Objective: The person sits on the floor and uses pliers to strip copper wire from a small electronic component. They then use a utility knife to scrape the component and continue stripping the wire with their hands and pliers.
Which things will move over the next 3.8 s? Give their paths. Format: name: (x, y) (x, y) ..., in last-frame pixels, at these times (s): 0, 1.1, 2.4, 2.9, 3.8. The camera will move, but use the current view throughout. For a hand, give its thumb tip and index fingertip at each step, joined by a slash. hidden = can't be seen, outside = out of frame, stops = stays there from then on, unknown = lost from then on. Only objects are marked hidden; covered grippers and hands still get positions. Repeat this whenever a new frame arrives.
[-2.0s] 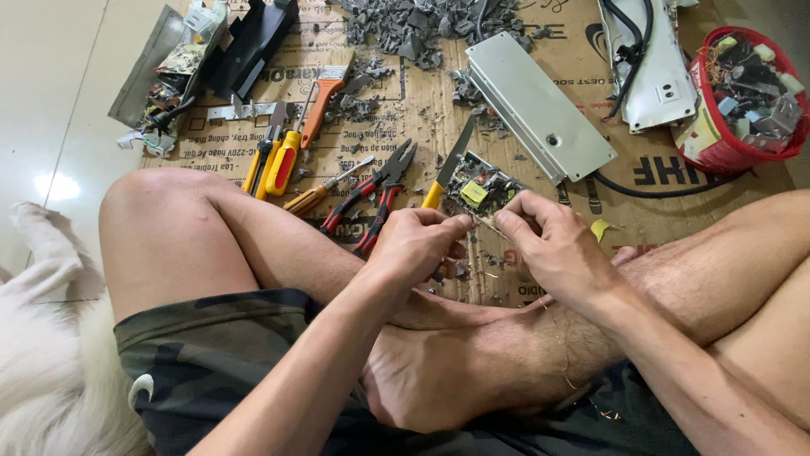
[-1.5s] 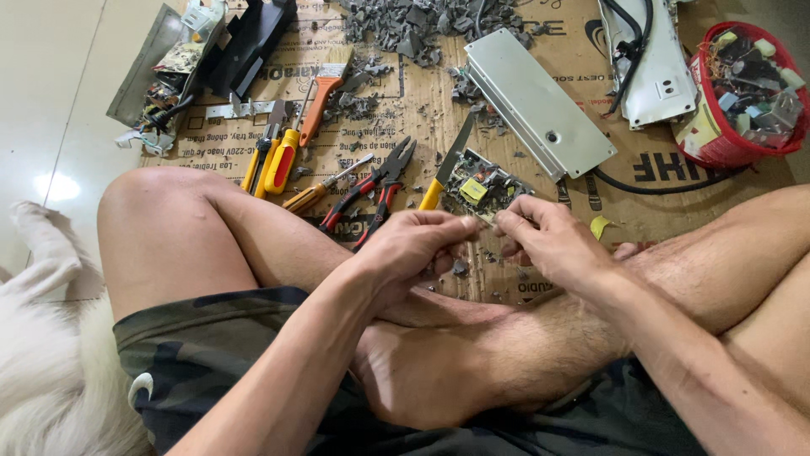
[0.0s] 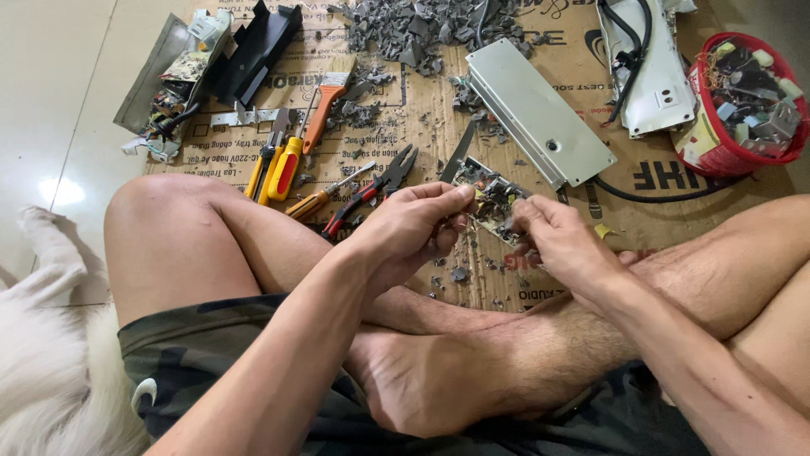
small component wound with copper wire: (477, 193) (472, 235) (445, 229) (461, 241) (468, 257)
left hand: (469, 189)/(472, 205) (473, 231)/(474, 250) (442, 230)/(445, 242) (455, 249)/(448, 260) (461, 263)/(460, 266)
right hand: (523, 200)/(506, 225) (487, 239)/(489, 254) (508, 207)/(505, 204) (480, 249)/(465, 226) (484, 252)/(464, 260)

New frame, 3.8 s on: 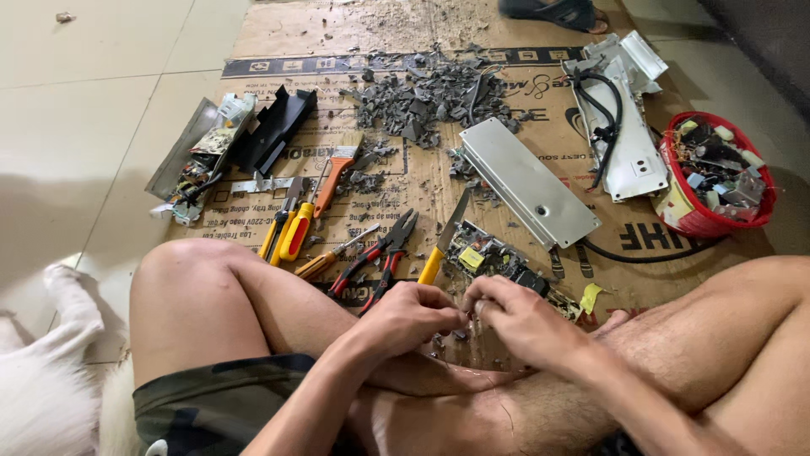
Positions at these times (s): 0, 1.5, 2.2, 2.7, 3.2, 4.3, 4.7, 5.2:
small component wound with copper wire: (466, 315) (458, 302) (462, 303) (463, 304) (448, 287) (449, 289) (442, 280) (446, 288)
left hand: (460, 322)/(459, 324) (449, 304)/(454, 298) (454, 303)/(461, 305) (454, 306)/(461, 311) (447, 293)/(451, 294) (439, 292)/(446, 295) (432, 281)/(440, 282) (439, 291)/(445, 291)
right hand: (481, 311)/(462, 318) (463, 309)/(461, 307) (464, 310)/(463, 308) (465, 310)/(463, 307) (474, 293)/(475, 290) (460, 291)/(461, 313) (471, 287)/(464, 308) (458, 291)/(452, 286)

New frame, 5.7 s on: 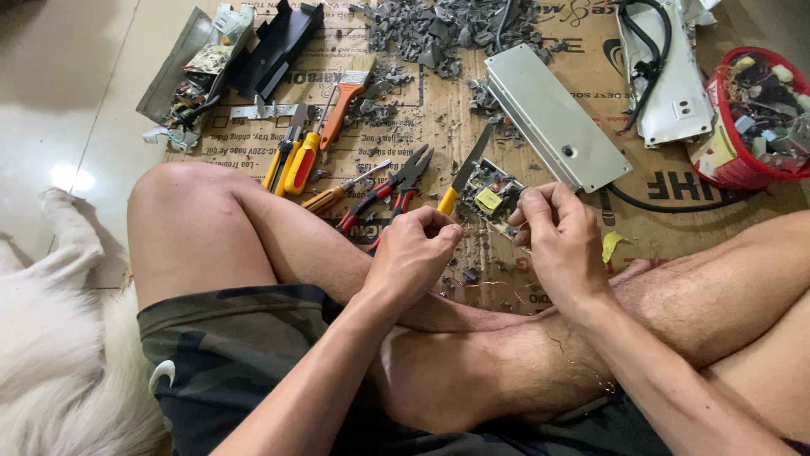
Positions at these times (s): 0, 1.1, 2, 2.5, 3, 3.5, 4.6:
small component wound with copper wire: (461, 227) (463, 228) (446, 215) (450, 218) (466, 230) (467, 231) (466, 219)
left hand: (456, 230)/(458, 232) (460, 229)/(464, 236) (465, 229)/(449, 212) (460, 229)/(448, 210) (463, 235)/(463, 216) (459, 236)/(456, 223) (464, 223)/(461, 215)
right hand: (526, 193)/(516, 209) (473, 244)/(465, 230) (492, 204)/(488, 220) (496, 211)/(487, 220) (498, 215)/(487, 222) (481, 224)/(469, 246) (490, 209)/(476, 230)

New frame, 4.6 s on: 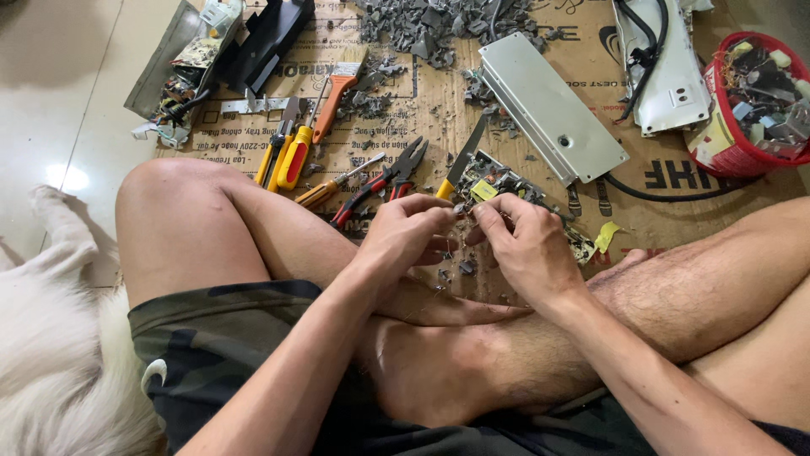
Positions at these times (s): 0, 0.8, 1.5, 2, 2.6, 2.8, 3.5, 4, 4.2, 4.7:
small component wound with copper wire: (459, 212) (463, 217) (456, 215) (440, 203) (447, 191) (446, 189) (463, 219) (467, 217) stops
left hand: (457, 215)/(454, 207) (457, 207)/(458, 218) (450, 206)/(452, 215) (431, 195)/(427, 209) (437, 196)/(441, 198) (437, 187)/(444, 189) (475, 227)/(474, 225) stops
right hand: (483, 201)/(469, 222) (473, 214)/(467, 233) (456, 226)/(451, 230) (468, 223)/(462, 233) (480, 212)/(472, 218) (469, 212)/(461, 214) (471, 213)/(460, 210) (477, 206)/(471, 212) (478, 203)/(472, 211) (480, 211)/(473, 217)

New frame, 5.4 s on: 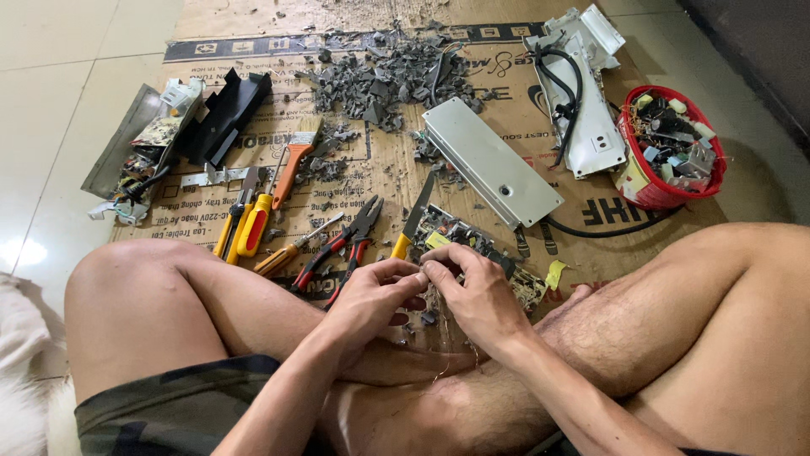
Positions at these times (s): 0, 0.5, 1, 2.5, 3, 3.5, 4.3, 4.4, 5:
left hand: (428, 277)/(426, 275) (433, 275)/(426, 274) (419, 257)/(417, 257) (412, 261)/(418, 256) (421, 263)/(418, 269) (420, 264)/(419, 267) (427, 270)/(432, 263) (427, 268)/(432, 263) (420, 266)/(427, 259)
right hand: (430, 261)/(424, 264) (427, 262)/(421, 266) (416, 270)/(422, 267) (426, 268)/(423, 270) (428, 271)/(426, 275) (430, 270)/(427, 272) (432, 270)/(430, 267) (432, 271)/(431, 268) (448, 251)/(450, 244)

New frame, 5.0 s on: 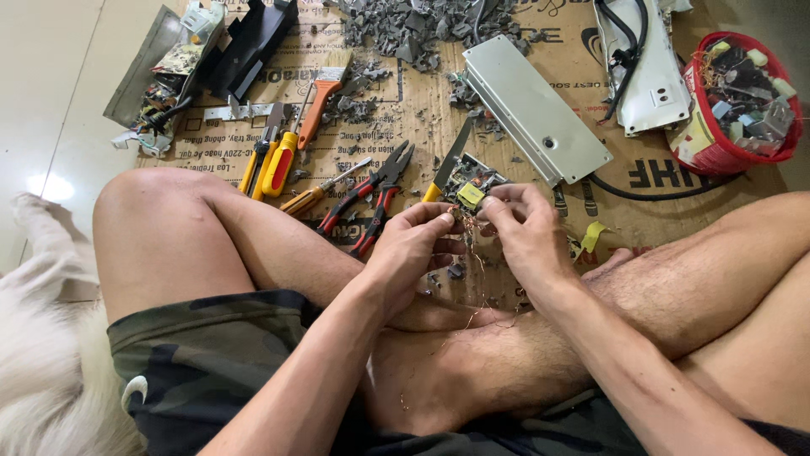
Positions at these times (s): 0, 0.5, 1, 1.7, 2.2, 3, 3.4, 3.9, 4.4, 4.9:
left hand: (452, 216)/(458, 210) (455, 215)/(455, 210) (443, 217)/(446, 226) (436, 219)/(439, 229) (443, 218)/(444, 220) (448, 218)/(446, 210) (448, 220)/(447, 213) (447, 218)/(444, 213) (448, 220)/(452, 216) (451, 219)/(457, 216)
right hand: (485, 201)/(486, 195) (458, 225)/(454, 224) (459, 208)/(452, 216) (452, 230)/(457, 218) (465, 225)/(461, 213) (453, 226)/(457, 212) (462, 216)/(451, 230) (460, 212)/(456, 232) (450, 227)/(452, 245) (459, 221)/(463, 245)

